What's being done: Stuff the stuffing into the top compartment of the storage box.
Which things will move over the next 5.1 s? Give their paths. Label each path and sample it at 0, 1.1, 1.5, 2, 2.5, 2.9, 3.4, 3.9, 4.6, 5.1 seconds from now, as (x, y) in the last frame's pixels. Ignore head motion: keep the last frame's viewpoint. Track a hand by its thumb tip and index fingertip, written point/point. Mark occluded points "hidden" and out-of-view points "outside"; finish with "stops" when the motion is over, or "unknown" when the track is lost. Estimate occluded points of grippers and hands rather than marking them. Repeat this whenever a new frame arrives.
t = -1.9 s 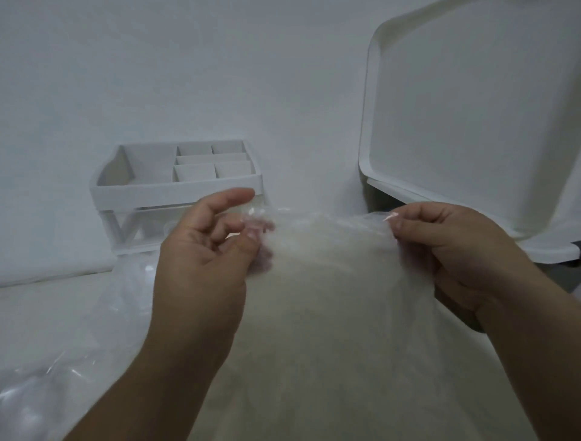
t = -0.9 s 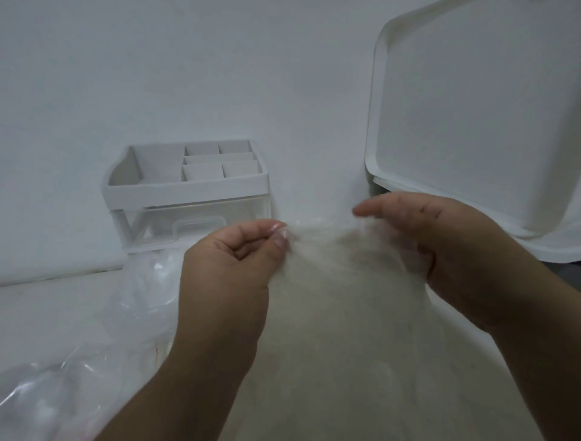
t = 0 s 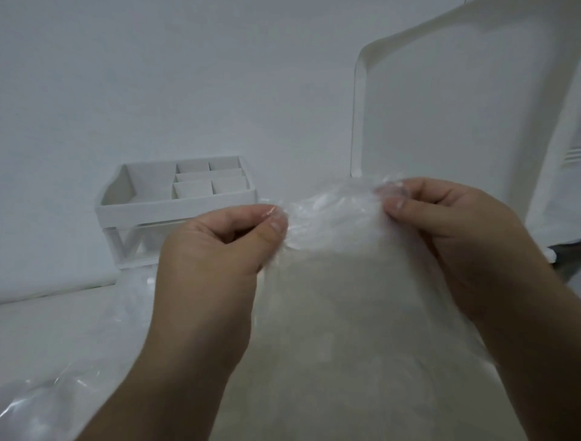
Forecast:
clear plastic bags (bunch): (354, 305) (350, 315) (357, 321) (328, 344) (326, 344) (314, 351) (288, 360) (340, 423) (338, 434) (335, 400)
left hand: (293, 221)/(282, 207) (302, 290)/(304, 282) (284, 355)/(305, 303) (296, 281)/(304, 296) (302, 266)/(307, 308) (260, 251)/(273, 265) (221, 288)/(219, 298) (316, 373)/(299, 388) (315, 389)/(287, 402) (318, 344)/(311, 365)
right hand: (380, 207)/(373, 205) (375, 249)/(371, 255) (379, 256)/(364, 252) (339, 280)/(333, 270) (335, 277)/(334, 279) (350, 310)/(344, 304) (390, 340)/(405, 343) (388, 305)/(388, 314) (371, 313)/(375, 319) (387, 294)/(373, 299)

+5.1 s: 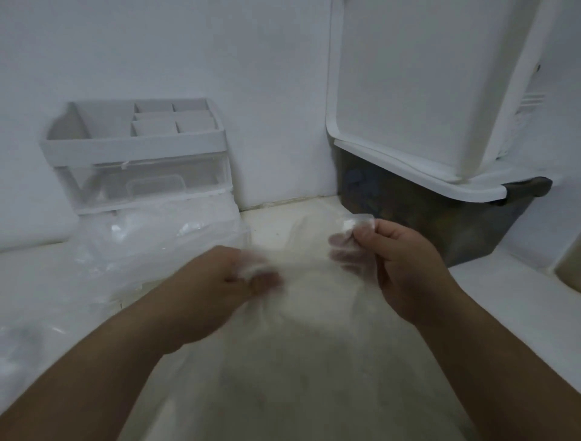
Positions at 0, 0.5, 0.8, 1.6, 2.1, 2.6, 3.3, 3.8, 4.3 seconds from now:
clear plastic bags (bunch): (304, 323) (292, 243) (287, 250) (277, 256) (255, 260) (251, 271) (265, 276) (239, 275) (288, 325)
left hand: (288, 271)/(282, 292) (246, 211)/(278, 210) (244, 206)/(267, 198) (234, 204)/(215, 170) (185, 175)/(169, 139) (193, 180)/(182, 141) (245, 212)/(247, 213) unknown
right hand: (355, 231)/(343, 237) (336, 145)/(306, 166) (307, 160)/(311, 174) (300, 196)/(301, 198) (288, 238)/(284, 233) (278, 248)/(272, 234) (286, 217)/(272, 199) (364, 224)/(369, 228) (347, 257)/(349, 257)

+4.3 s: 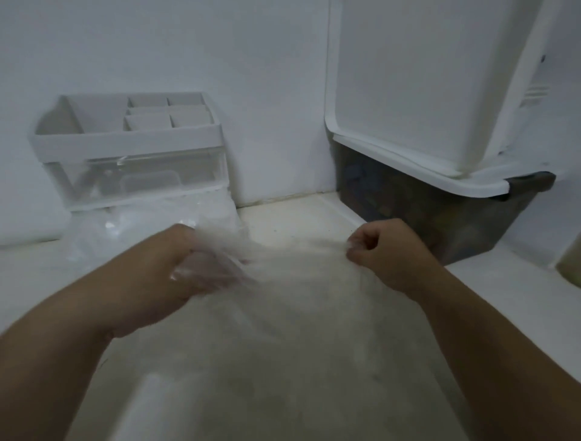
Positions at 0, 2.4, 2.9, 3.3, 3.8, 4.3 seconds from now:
clear plastic bags (bunch): (286, 323) (298, 274) (309, 269) (268, 270) (270, 257) (268, 253)
right hand: (346, 253)/(348, 254) (344, 155)/(341, 160) (390, 110)/(381, 104) (305, 167)/(297, 175) (288, 192)/(270, 202) (300, 141)/(270, 164)

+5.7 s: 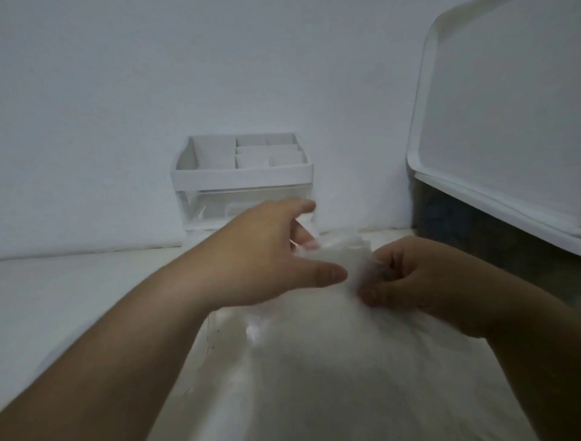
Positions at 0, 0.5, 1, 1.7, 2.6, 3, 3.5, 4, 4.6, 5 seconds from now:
clear plastic bags (bunch): (336, 332) (304, 265) (230, 241) (249, 252) (253, 257) (259, 251) (253, 254) stops
translucent plastic bags (bunch): hidden hidden (377, 344) (377, 344) (377, 344) (377, 344) (377, 344) (377, 344) (405, 395) (410, 367)
left hand: (352, 274)/(325, 205) (266, 212)/(260, 227) (197, 213)/(196, 222) (259, 248)/(246, 257) (226, 286)/(255, 258) (222, 287)/(246, 255) (218, 286)/(247, 257) (239, 244)/(259, 220) (378, 328)/(337, 288) (409, 318)/(355, 283)
right hand: (357, 294)/(356, 302) (359, 270)/(341, 249) (261, 236)/(252, 232) (245, 265)/(250, 267) (286, 260)/(275, 253) (315, 273)/(279, 265) (295, 256)/(257, 235) (345, 252)/(330, 242) (429, 344)/(419, 324) (431, 337)/(423, 312)

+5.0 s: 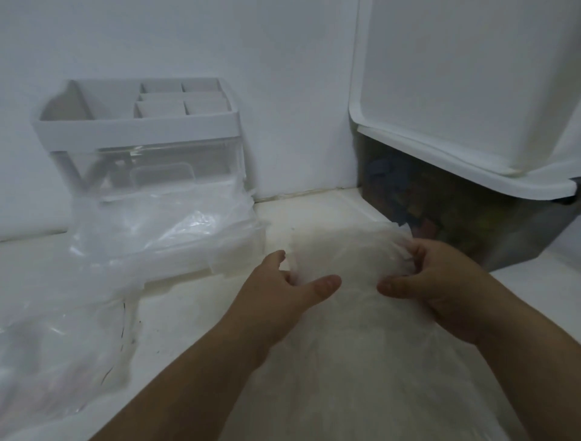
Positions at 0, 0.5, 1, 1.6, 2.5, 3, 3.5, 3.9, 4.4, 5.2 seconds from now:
translucent plastic bags (bunch): (354, 327) (360, 340) (367, 344) (365, 341) (359, 339) (354, 345) (356, 341) (344, 337) (320, 332) (325, 319)
left hand: (350, 278)/(298, 247) (323, 284)/(306, 242) (310, 266)/(308, 269) (325, 280)/(310, 232) (327, 274)/(322, 264) (330, 287)/(331, 267) (326, 268)/(342, 281) (309, 260)/(322, 273) (296, 269)/(302, 280) (287, 310)/(302, 296)
right hand: (375, 294)/(367, 270) (368, 266)/(366, 262) (376, 258)/(376, 263) (372, 261)/(370, 259) (391, 258)/(379, 232) (384, 264)/(369, 256) (386, 256)/(373, 258) (370, 282)/(366, 276) (376, 266)/(385, 283) (376, 263)/(386, 225)

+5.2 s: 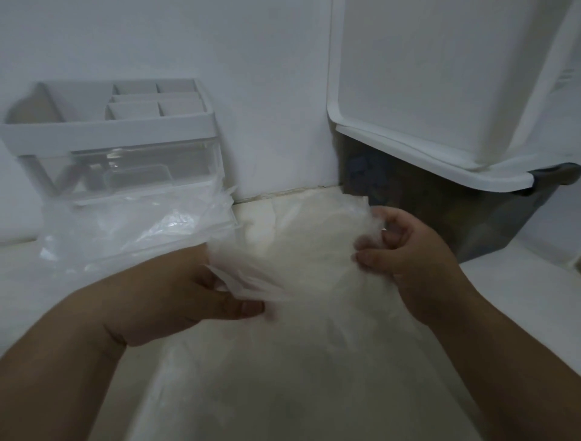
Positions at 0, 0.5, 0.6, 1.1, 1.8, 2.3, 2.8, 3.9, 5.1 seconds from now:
translucent plastic bags (bunch): (304, 314) (323, 298) (329, 299) (328, 291) (319, 250) (322, 254) (315, 250) (307, 266) (259, 278)
left hand: (263, 306)/(280, 292) (303, 263)/(315, 245) (312, 264)/(317, 239) (290, 231)/(288, 235) (285, 209)/(287, 212) (284, 220)/(297, 219) (281, 211)/(296, 207) (256, 192)/(259, 188) (250, 190)/(244, 198)
right hand: (354, 258)/(362, 221) (364, 283)/(349, 240) (356, 289)/(346, 246) (363, 195)/(359, 197) (354, 128)/(366, 159) (341, 164)/(352, 152) (352, 116)/(336, 145) (323, 173)/(319, 166) (317, 234)/(296, 222)

